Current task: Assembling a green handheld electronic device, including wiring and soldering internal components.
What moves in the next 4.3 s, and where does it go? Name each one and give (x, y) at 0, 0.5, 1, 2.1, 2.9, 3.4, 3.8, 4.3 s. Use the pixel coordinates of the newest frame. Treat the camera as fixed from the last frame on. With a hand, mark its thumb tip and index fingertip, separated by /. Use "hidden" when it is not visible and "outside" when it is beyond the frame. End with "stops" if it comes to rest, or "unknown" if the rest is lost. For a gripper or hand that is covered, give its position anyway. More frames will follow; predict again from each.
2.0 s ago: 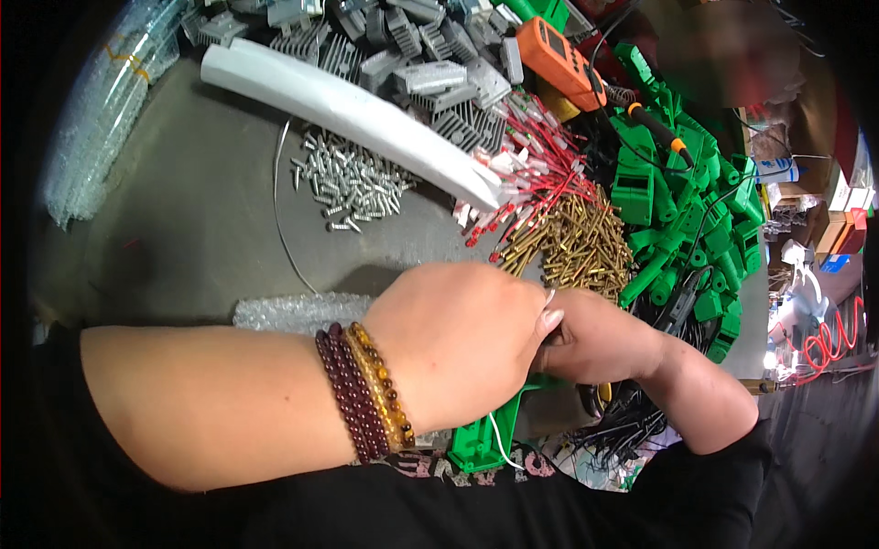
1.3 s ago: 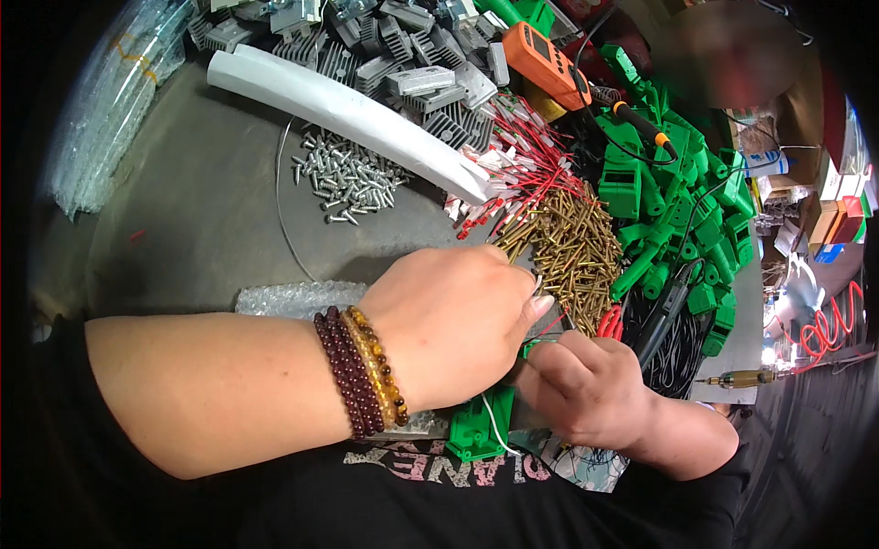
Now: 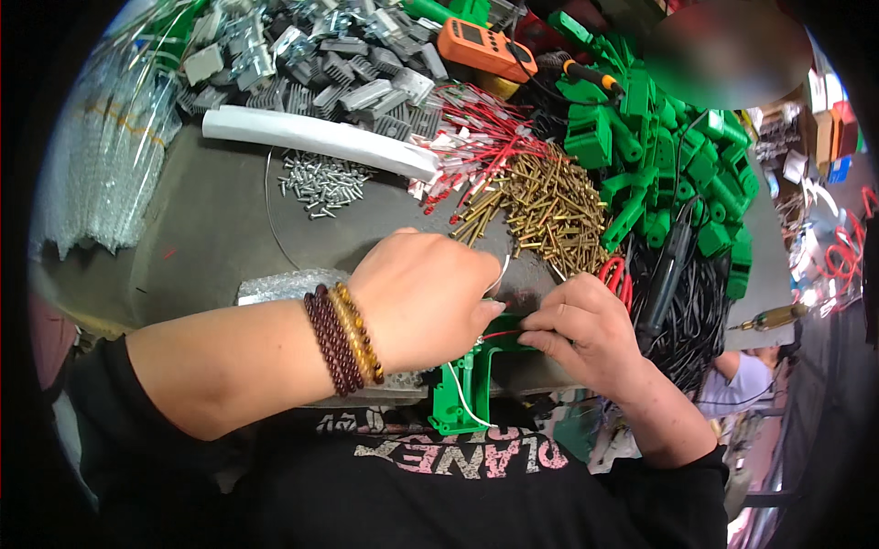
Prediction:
green device housing with wires and bubble-wrapped plate: (463, 371) (466, 354) (466, 344) (487, 347) (471, 341) (471, 355) (478, 365) (484, 356)
left hand: (486, 306)/(468, 294) (478, 316)/(481, 301) (467, 297)/(469, 284) (494, 283)/(481, 284) (324, 383)/(312, 346) (473, 306)/(476, 285) (484, 310)/(492, 290) (476, 306)/(486, 299)
right hand: (527, 344)/(533, 326) (523, 350)/(544, 336) (525, 372)/(544, 362) (714, 528)/(711, 527) (493, 317)/(499, 293) (490, 317)/(486, 303) (490, 321)/(489, 310) (522, 314)/(531, 299)

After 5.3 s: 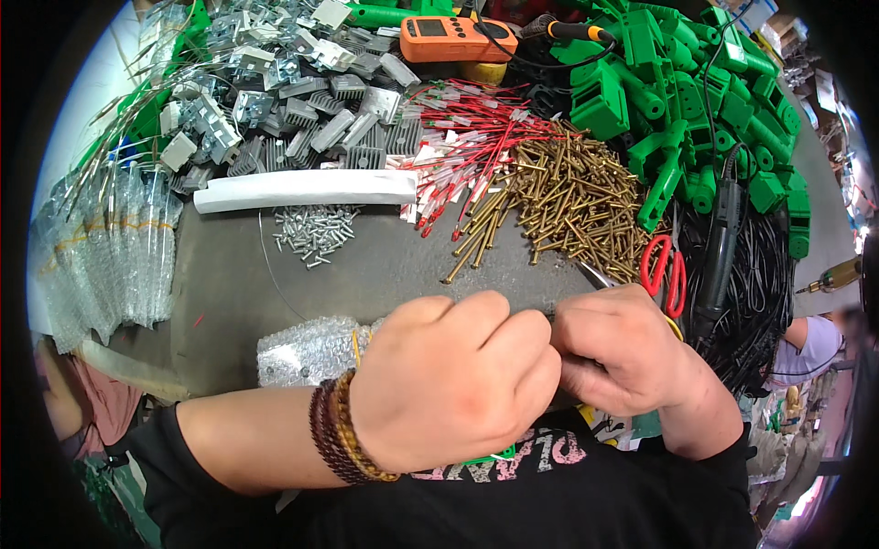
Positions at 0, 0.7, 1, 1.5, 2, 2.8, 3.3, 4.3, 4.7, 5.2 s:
green device housing with wires and bubble-wrapped plate: (494, 456) (485, 426) (484, 425) (489, 406) (497, 416) (539, 328) (542, 327) (496, 406) stops
small white insulating sleeve: hidden hidden hidden hidden hidden hidden (498, 178) (576, 326) (575, 322) (569, 330)
left hand: (509, 378)/(502, 368) (504, 386)/(499, 375) (502, 393)/(495, 381) (512, 352)/(489, 341) (516, 366)/(491, 352) (511, 365)/(499, 351) (516, 361)/(503, 346) (503, 340)/(500, 328) stops
right hand: (550, 370)/(570, 360) (554, 390)/(579, 377) (557, 390)/(573, 376) (548, 340)/(559, 336) (542, 362)/(557, 357) (496, 183)/(504, 179) (484, 189)/(493, 176) (578, 341)/(580, 322) (581, 341)/(585, 319) (572, 344)/(580, 323)

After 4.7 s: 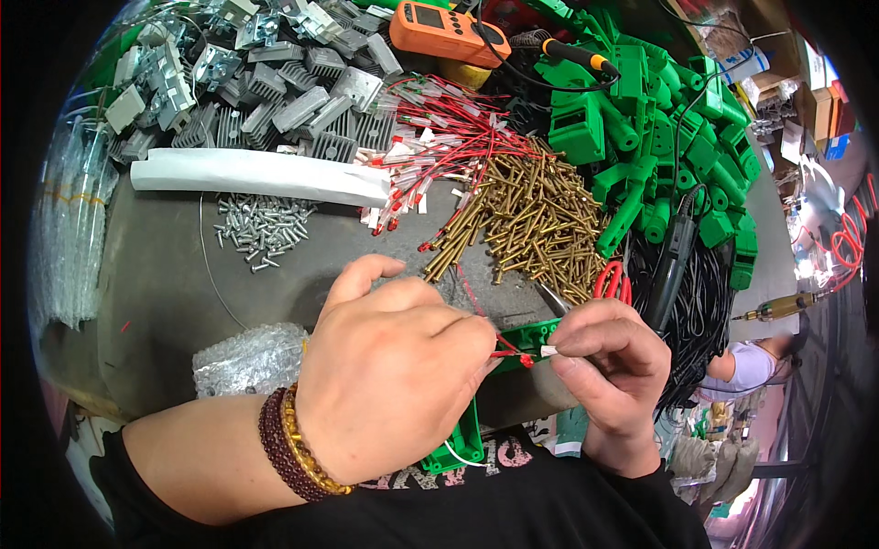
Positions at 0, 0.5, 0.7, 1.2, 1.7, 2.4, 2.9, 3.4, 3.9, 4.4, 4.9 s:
green device housing with wires and bubble-wrapped plate: (464, 432) (462, 436) (462, 436) (459, 431) (456, 419) (454, 407) (435, 353) stops
small white insulating sleeve: (548, 350) (540, 356) (543, 358) (518, 363) (490, 355) (481, 342) (451, 349) stops
red indicator LED with wire leads: (508, 346) (506, 343) (506, 343) (477, 305) (475, 283) (418, 264) (371, 249) stops
left hand: (477, 365)/(470, 356) (479, 365)/(471, 355) (476, 367)/(468, 358) (472, 374)/(472, 351) (462, 365)/(465, 347) (461, 351)/(457, 343) (432, 416)/(433, 379) (446, 444)/(474, 417) (452, 436)/(480, 418) (456, 442)/(472, 425) (466, 446)/(473, 424)
right hand: (550, 367)/(558, 347) (540, 369)/(553, 350) (542, 371)/(555, 351) (516, 370)/(524, 349) (498, 366)/(521, 352) (511, 328)/(535, 321) (524, 362)/(533, 350) (505, 444)/(497, 433) (516, 451)/(503, 431) (490, 427)/(507, 415) (498, 434)/(508, 421)

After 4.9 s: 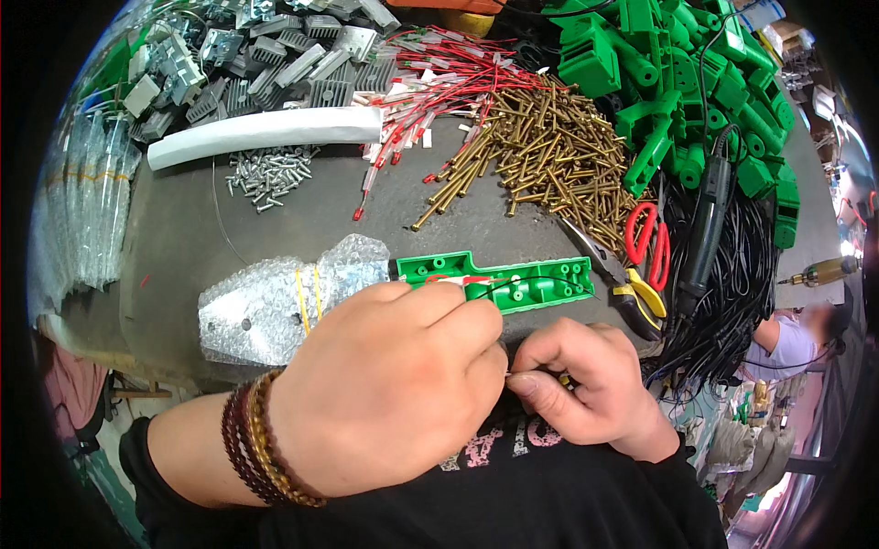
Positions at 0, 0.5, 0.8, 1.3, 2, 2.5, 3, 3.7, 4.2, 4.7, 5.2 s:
green device housing with wires and bubble-wrapped plate: (439, 277) (439, 287) (440, 274) (435, 269) (436, 284) (446, 309) stops
black power cord with plug: hidden hidden hidden hidden hidden (750, 257) (850, 239) (687, 308) (686, 274) (683, 271) (686, 296)
left hand: (469, 391)/(477, 365) (474, 362)/(462, 383) (469, 357)/(457, 369) (478, 382)/(480, 363) (463, 370)/(466, 350) (475, 394)/(525, 361) (636, 464)/(699, 372) (494, 448)/(491, 442) (459, 117)/(452, 110) (444, 108)/(440, 95) (407, 75)/(404, 73)
right hand: (508, 381)/(521, 366) (532, 351)/(531, 366) (522, 373)/(533, 344) (528, 375)/(528, 357) (477, 364)/(522, 362) (760, 244)/(773, 245) (852, 267)/(843, 161) (543, 436)/(549, 408) (527, 388)/(540, 378) (534, 400)/(544, 382) (556, 370)/(559, 359)

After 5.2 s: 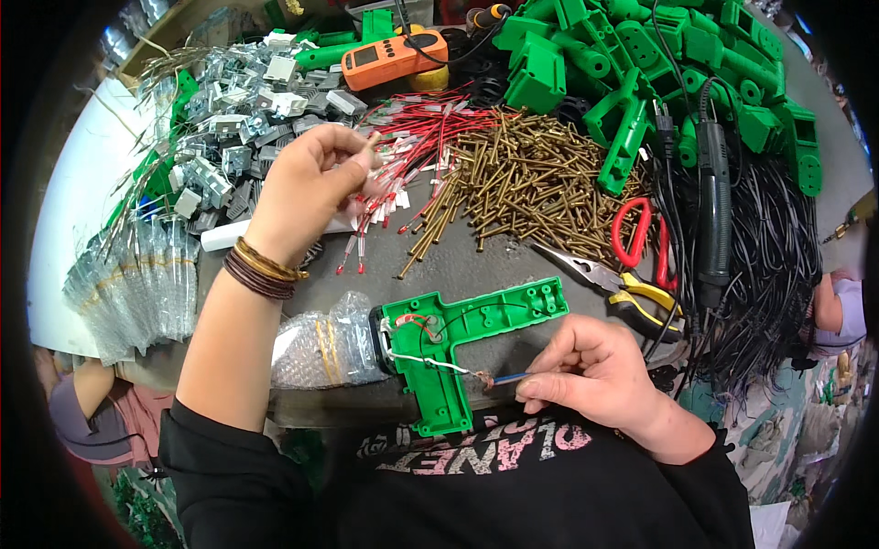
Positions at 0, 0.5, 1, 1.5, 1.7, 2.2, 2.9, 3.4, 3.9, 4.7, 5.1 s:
black power cord with plug: (673, 295) (675, 299) (674, 299) (674, 306) (671, 306) (667, 308) (668, 302) (665, 293) (649, 301) (626, 290) (616, 297)
small cream insulating sleeve: (371, 143) (412, 264) (483, 443) (490, 431) (492, 435) (494, 459) (506, 461) hidden hidden hidden hidden
left hand: (369, 158)/(371, 154) (400, 385)/(393, 374) (476, 458)/(475, 439) (473, 451)/(466, 438) (473, 448)/(475, 429) (475, 458)/(482, 453) (481, 474)/(490, 473) (461, 459)/(465, 447) (449, 387)/(453, 360) (447, 376)/(440, 358) (451, 377)/(444, 360)
right hand: (529, 386)/(537, 376) (545, 378)/(541, 371) (533, 409)/(532, 394) (532, 435)/(529, 421) (528, 448)/(527, 437) (508, 471)/(513, 457) (514, 477)/(488, 400) (515, 443)/(478, 417) (510, 404)/(495, 389) (492, 369)/(492, 358) (489, 362)/(493, 357)

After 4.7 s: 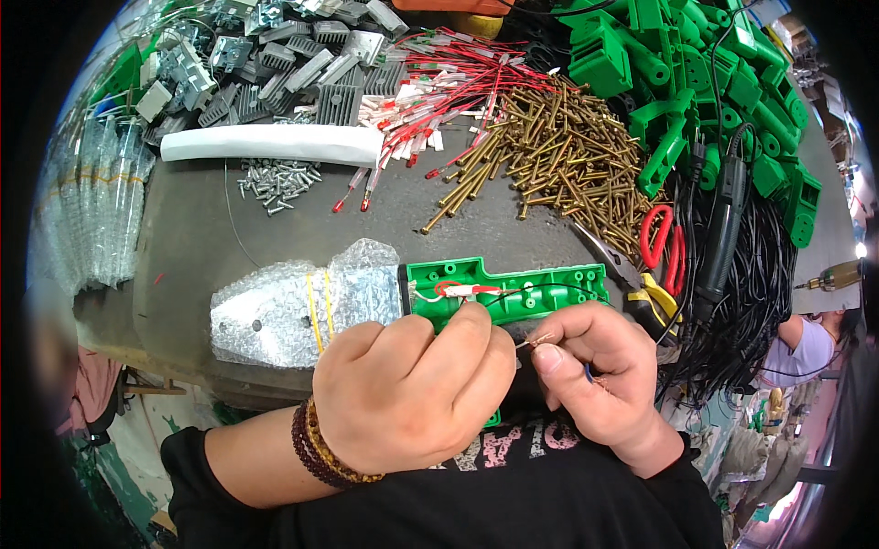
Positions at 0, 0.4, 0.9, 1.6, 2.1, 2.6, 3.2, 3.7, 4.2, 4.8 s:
black power cord with plug: (689, 291) (688, 296) (690, 299) (687, 301) (687, 296) (685, 291) (687, 288) (701, 280) (699, 277) (700, 247)
left hand: (475, 360)/(475, 338) (485, 361)/(487, 341) (473, 370)/(503, 347) (478, 366)/(507, 347) (483, 390)/(498, 370) (488, 403)/(500, 379) (477, 386)/(497, 369) (521, 312)/(539, 289) (536, 319)/(555, 301) (550, 324)/(547, 317)
right hand: (534, 356)/(530, 342) (532, 347)/(535, 342) (530, 361)/(533, 351) (533, 366)/(538, 360) (536, 393)/(534, 380) (533, 382)/(529, 363) (526, 394)/(533, 370) (587, 370)/(578, 343) (553, 335)/(556, 313) (576, 324)/(598, 298)

